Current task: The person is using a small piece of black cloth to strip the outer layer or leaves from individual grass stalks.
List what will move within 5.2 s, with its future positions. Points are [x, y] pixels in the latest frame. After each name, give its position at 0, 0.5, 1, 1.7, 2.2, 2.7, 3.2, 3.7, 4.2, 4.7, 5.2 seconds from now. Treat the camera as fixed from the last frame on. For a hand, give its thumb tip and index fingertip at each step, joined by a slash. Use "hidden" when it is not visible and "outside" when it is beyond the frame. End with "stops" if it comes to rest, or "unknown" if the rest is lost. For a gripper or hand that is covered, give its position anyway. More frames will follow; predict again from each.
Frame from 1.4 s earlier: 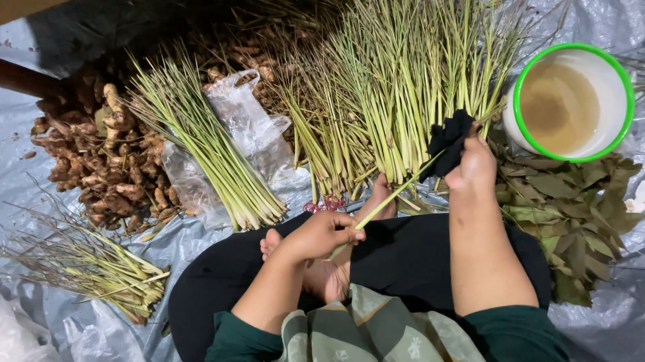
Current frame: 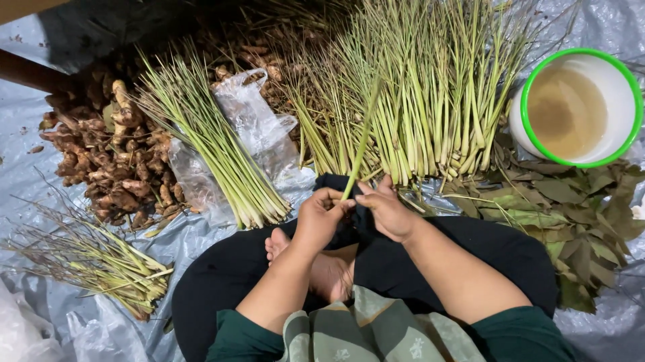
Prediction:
black cloth: [340, 197] [340, 197] [340, 197] [378, 177] [383, 177] [377, 176] [423, 153] [391, 167] [429, 150] [496, 137] [414, 142]
lemongrass stalk: [360, 156] [363, 159] [365, 159] [387, 161] [393, 164] [389, 160] [406, 174] [398, 162] [407, 167] [415, 181] [366, 149]
left hand: [352, 204]/[346, 199] [348, 200]/[351, 196] [347, 203]/[346, 196] [358, 217]/[360, 212] [353, 215]/[363, 222] [365, 224]/[359, 217] [369, 229]/[366, 224] [360, 221]/[357, 215] [359, 222]/[355, 215] [355, 226]/[353, 223] [343, 200]/[348, 192]
right hand: [356, 193]/[361, 179] [355, 183]/[350, 185] [355, 191]/[351, 185] [387, 158]/[389, 158] [392, 154]/[399, 155] [387, 156]/[391, 155] [439, 129]/[438, 134] [398, 148]/[404, 147] [452, 126]/[449, 130] [535, 119]/[516, 120] [455, 128]/[431, 121]

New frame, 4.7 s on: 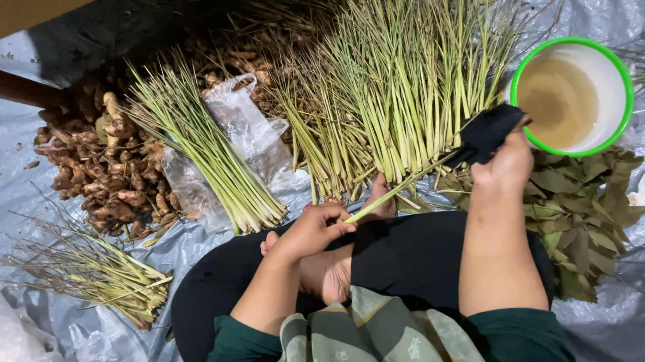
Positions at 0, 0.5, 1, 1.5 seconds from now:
black cloth: [487, 135] [404, 143] [364, 175] [397, 160]
lemongrass stalk: [409, 182] [359, 152] [376, 161] [391, 165]
left hand: [351, 229]/[348, 226] [338, 203]/[343, 195] [347, 212]/[353, 205] [348, 216]/[356, 210]
right hand: [525, 115]/[506, 117] [446, 127]/[422, 121] [376, 163]/[379, 161] [411, 141]/[415, 142]

